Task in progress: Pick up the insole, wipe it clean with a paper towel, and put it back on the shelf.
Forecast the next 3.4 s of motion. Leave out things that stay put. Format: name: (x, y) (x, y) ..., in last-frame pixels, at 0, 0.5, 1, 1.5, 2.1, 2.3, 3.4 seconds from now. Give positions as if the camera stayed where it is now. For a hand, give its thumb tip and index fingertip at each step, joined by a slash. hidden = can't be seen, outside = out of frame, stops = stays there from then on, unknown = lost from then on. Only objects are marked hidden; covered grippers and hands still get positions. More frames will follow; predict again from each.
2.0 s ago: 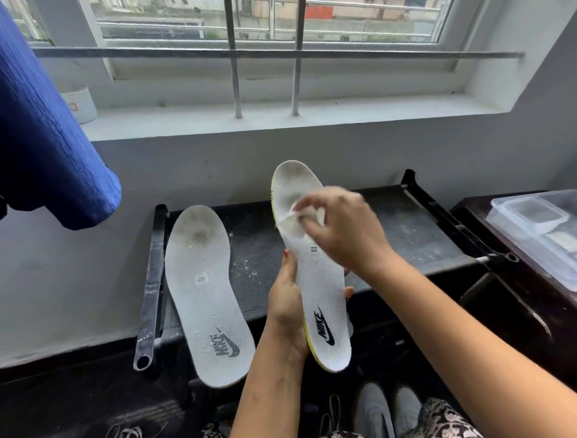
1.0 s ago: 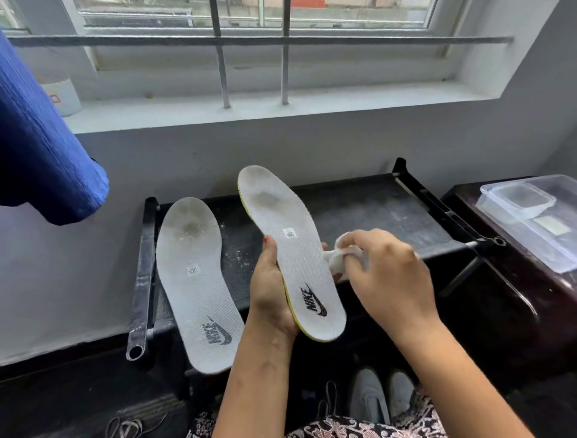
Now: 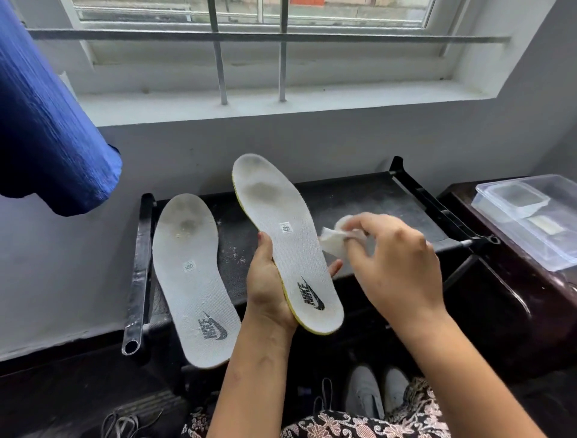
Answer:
white Nike insole with dark stain: (290, 241) (298, 242) (303, 240) (306, 240) (301, 238) (298, 235) (271, 220)
white Nike insole with lighter stain: (191, 279) (191, 279) (191, 279) (191, 279) (191, 279) (191, 279) (208, 274)
crumpled white paper towel: (338, 239) (283, 215) (316, 163) (273, 168) (340, 224) (323, 228) (234, 249)
left hand: (266, 229)/(317, 222) (279, 228)/(321, 223) (280, 228)/(320, 226) (284, 224)/(322, 221) (280, 227)/(301, 216) (286, 227)/(303, 214) (180, 246)/(167, 237)
right hand: (353, 237)/(342, 233) (293, 217)/(289, 212) (318, 157)/(313, 159) (282, 162)/(273, 158) (327, 211)/(317, 219) (303, 220)/(300, 234) (243, 243)/(230, 234)

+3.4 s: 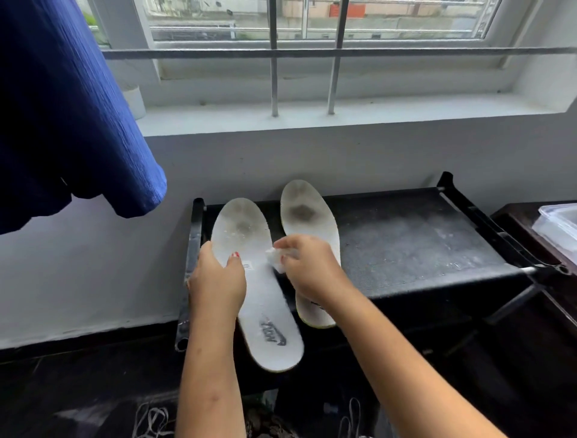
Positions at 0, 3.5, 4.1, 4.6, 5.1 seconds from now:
white Nike insole with lighter stain: (255, 280) hidden hidden hidden (216, 262)
crumpled white paper towel: (279, 257) (205, 193) (174, 194) (195, 190) (211, 197)
right hand: (289, 252)/(275, 242) (211, 192)/(212, 191) (191, 197)/(177, 190) (209, 190)/(197, 182) (222, 198)/(206, 187)

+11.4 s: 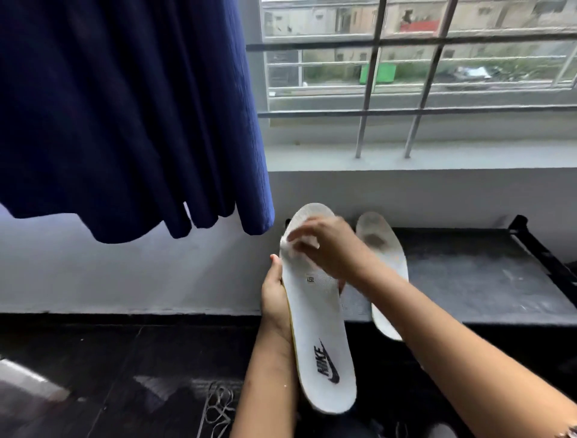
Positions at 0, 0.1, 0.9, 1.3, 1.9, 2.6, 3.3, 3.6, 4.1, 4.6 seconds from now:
white Nike insole with lighter stain: (314, 303) (313, 304) (315, 312) (319, 317) (311, 315) (275, 288) (282, 258) (288, 252) (324, 267) (323, 265)
crumpled white paper towel: (292, 242) (289, 240) (329, 207) (351, 216) (347, 217) (302, 323) (315, 325) (379, 348) (376, 319) (349, 303)
left hand: (276, 250)/(321, 250) (278, 252)/(328, 251) (279, 253)/(326, 250) (286, 253)/(336, 252) (275, 256)/(322, 256) (241, 258)/(273, 247) (244, 229)/(269, 210) (248, 226)/(278, 211) (298, 239)/(306, 250) (305, 262)/(313, 252)
right hand: (298, 245)/(289, 242) (297, 247)/(288, 243) (340, 209)/(331, 210) (360, 211)/(359, 220) (358, 216)/(351, 219) (307, 324)/(289, 323) (331, 321)/(306, 322) (385, 340)/(368, 345) (369, 324)/(357, 286) (358, 309)/(330, 295)

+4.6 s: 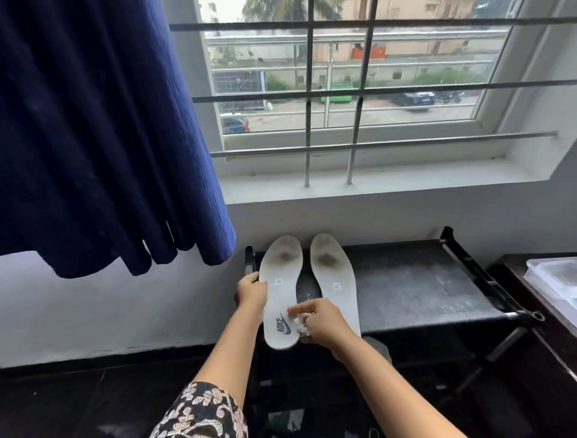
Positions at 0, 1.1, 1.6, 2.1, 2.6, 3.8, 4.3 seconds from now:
white Nike insole with dark stain: (336, 286) (340, 294) (345, 310) (351, 321) (340, 312) (331, 291) (331, 289)
crumpled white paper towel: (302, 323) (346, 316) (353, 278) (398, 243) (414, 268) (338, 301) (357, 290)
left hand: (264, 287)/(270, 278) (333, 289)/(331, 292) (335, 305)/(339, 274) (343, 319)/(346, 281) (330, 306)/(324, 278) (320, 297)/(325, 276) (317, 291)/(308, 265)
right hand: (310, 327)/(285, 318) (348, 307)/(343, 306) (362, 277)/(352, 272) (402, 240)/(402, 240) (425, 263)/(420, 261) (337, 298)/(336, 297) (357, 287)/(356, 280)

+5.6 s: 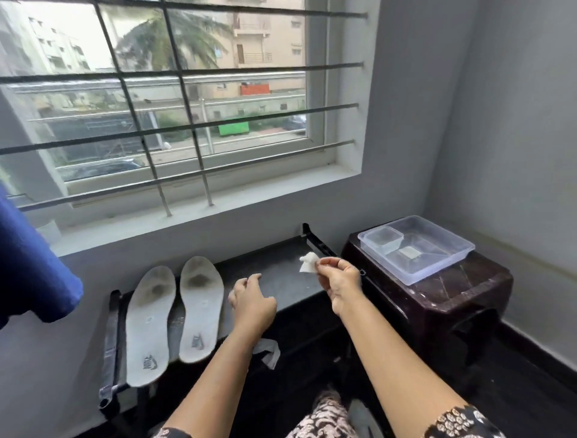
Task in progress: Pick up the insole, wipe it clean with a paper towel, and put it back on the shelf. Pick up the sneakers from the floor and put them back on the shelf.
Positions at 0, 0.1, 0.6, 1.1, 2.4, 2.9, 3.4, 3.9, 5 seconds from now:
crumpled white paper towel: (309, 263) (339, 249) (382, 230) (373, 240) (375, 244) (375, 244) (375, 244) (375, 244) hidden
white Nike sneaker, left shoe: hidden hidden (325, 377) (325, 377) (325, 377) (325, 377) (325, 377) (325, 377) (339, 436)
white Nike sneaker, right shoe: hidden hidden (365, 370) (365, 370) (365, 370) (365, 370) (365, 370) (365, 370) (369, 436)
left hand: (263, 301)/(257, 273) (285, 291)/(279, 267) (325, 259)/(323, 243) (327, 263)/(324, 249) (293, 376)/(296, 369) (263, 378)/(269, 368) (264, 433)/(268, 422) outside outside
right hand: (314, 265)/(320, 261) (343, 258)/(347, 252) (388, 236)/(385, 232) (380, 238)/(374, 244) (343, 357)/(347, 334) (312, 333)/(312, 318) (319, 371)/(314, 364) outside/(356, 427) outside

